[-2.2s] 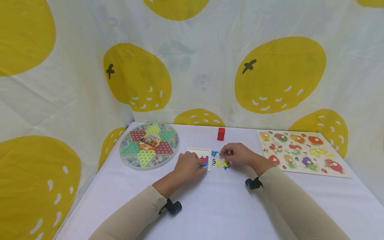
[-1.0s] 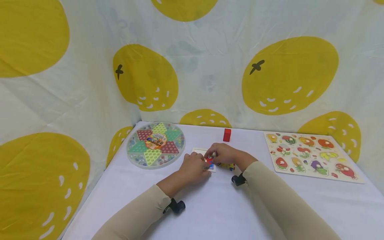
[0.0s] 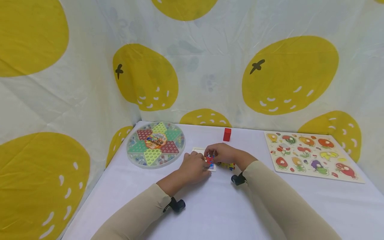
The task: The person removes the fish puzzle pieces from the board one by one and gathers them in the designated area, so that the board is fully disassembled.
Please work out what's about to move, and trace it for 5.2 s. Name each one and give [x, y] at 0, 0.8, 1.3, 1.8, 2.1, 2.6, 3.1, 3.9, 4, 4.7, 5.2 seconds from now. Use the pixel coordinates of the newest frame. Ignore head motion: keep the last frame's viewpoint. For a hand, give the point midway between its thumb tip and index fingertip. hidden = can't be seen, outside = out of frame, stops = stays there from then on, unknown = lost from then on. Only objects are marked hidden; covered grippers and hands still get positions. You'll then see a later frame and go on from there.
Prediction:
red jigsaw piece: [209, 159] [212, 157] [224, 159] [235, 162] [240, 164] [240, 166] [241, 167] [242, 168] [242, 168] hidden hidden
left hand: [215, 171] [215, 170] [214, 171] [215, 171] [214, 170] [214, 171] [214, 171] [206, 171] [205, 171] [197, 173] [196, 174]
right hand: [212, 160] [216, 156] [227, 157] [238, 161] [243, 164] [242, 166] [242, 165] [227, 160] [224, 161] [204, 162] [200, 164]

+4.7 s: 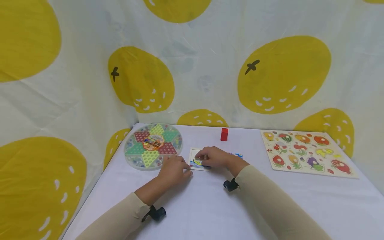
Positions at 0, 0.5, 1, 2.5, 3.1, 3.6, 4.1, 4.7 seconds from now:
blue patterned corner jigsaw piece: [193, 163] [193, 163] [193, 164] [195, 163] [200, 162] [213, 166] [217, 170] [217, 172]
right hand: [202, 162] [197, 164] [197, 165] [199, 161] [205, 160] [218, 164] [221, 169] [221, 170]

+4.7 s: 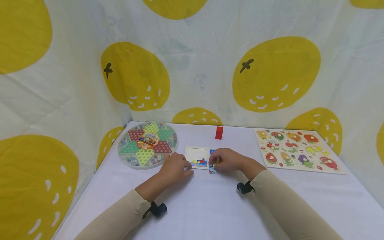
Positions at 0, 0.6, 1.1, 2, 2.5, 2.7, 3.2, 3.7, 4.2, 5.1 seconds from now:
yellow and blue jigsaw piece: [196, 163] [196, 163] [196, 163] [195, 163] [196, 162] [196, 162] [196, 162] [197, 161] [203, 161] [221, 169]
left hand: [196, 172] [197, 173] [197, 173] [198, 172] [198, 173] [198, 173] [198, 173] [198, 173] [198, 173] [204, 173]
right hand: [216, 168] [210, 164] [213, 167] [199, 164] [200, 164] [200, 164] [200, 164] [201, 160] [207, 157] [224, 169]

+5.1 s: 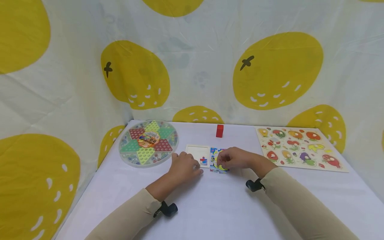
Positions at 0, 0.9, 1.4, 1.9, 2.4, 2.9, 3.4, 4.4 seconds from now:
red and blue corner jigsaw piece: [204, 161] [204, 161] [205, 161] [204, 162] [205, 162] [205, 162] [206, 160] [232, 168]
right hand: [224, 167] [226, 162] [212, 161] [205, 162] [206, 164] [207, 163] [208, 159] [233, 166]

